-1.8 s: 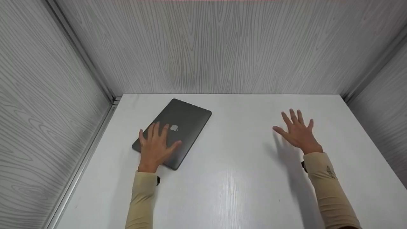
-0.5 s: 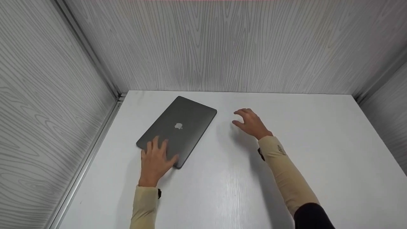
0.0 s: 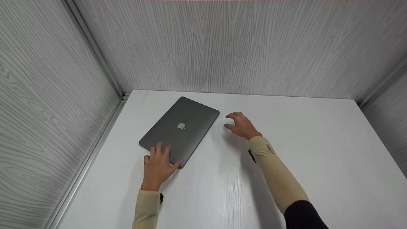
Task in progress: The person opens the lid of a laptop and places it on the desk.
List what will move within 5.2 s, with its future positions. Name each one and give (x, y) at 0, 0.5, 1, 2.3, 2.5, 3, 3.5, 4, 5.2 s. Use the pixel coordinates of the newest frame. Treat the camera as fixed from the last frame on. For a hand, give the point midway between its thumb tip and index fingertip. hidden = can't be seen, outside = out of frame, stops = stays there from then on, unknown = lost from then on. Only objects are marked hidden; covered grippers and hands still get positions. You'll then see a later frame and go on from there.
gray Apple laptop: (181, 129) (181, 129) (181, 129) (179, 129) (179, 128) (180, 130) (184, 130) (185, 130) (193, 130)
left hand: (172, 151) (174, 154) (177, 159) (177, 158) (175, 157) (175, 159) (173, 156) (174, 153) (179, 151)
right hand: (223, 118) (217, 121) (210, 123) (206, 118) (206, 117) (207, 117) (210, 122) (212, 124) (219, 129)

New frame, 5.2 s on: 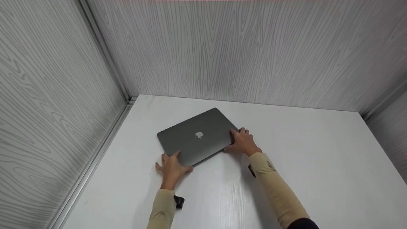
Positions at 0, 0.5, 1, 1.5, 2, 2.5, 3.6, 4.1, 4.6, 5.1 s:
gray Apple laptop: (199, 137) (207, 137) (210, 137) (214, 138) (217, 138) (221, 140) (235, 142) (240, 143) (244, 145) (246, 147)
left hand: (184, 157) (191, 155) (192, 155) (195, 154) (196, 154) (200, 154) (212, 154) (216, 155) (218, 155) (219, 157)
right hand: (225, 137) (233, 139) (235, 140) (240, 142) (242, 144) (246, 146) (260, 154) (265, 156) (269, 161) (271, 164)

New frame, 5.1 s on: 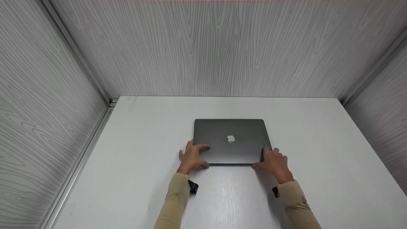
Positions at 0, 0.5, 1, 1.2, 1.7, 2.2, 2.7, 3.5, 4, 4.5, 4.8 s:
left hand: (206, 154) (206, 157) (205, 157) (205, 157) (205, 156) (195, 158) (195, 161) unknown
right hand: (257, 155) (257, 157) (257, 157) (257, 157) (257, 157) (242, 155) (235, 154) stops

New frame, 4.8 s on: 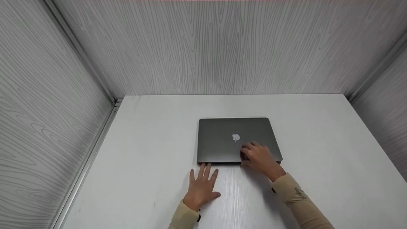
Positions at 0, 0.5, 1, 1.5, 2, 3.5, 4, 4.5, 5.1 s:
left hand: (215, 179) (224, 184) stops
right hand: (238, 154) (239, 155) (246, 153) (264, 152) (273, 150) (276, 145) (276, 142) (277, 136) (278, 135)

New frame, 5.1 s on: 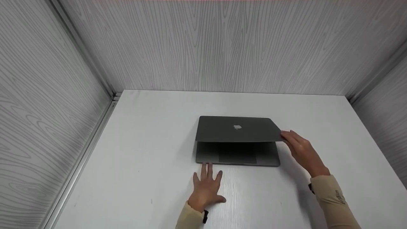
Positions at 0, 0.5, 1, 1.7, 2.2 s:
right hand: (279, 135) (281, 128) (281, 119) (281, 114) (282, 108)

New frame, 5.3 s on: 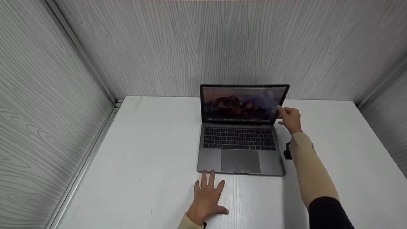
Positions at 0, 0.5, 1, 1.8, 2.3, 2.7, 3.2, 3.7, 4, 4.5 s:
right hand: (274, 106) (271, 110) (270, 114) (270, 125) (270, 134) (272, 141) (272, 151) (270, 158) stops

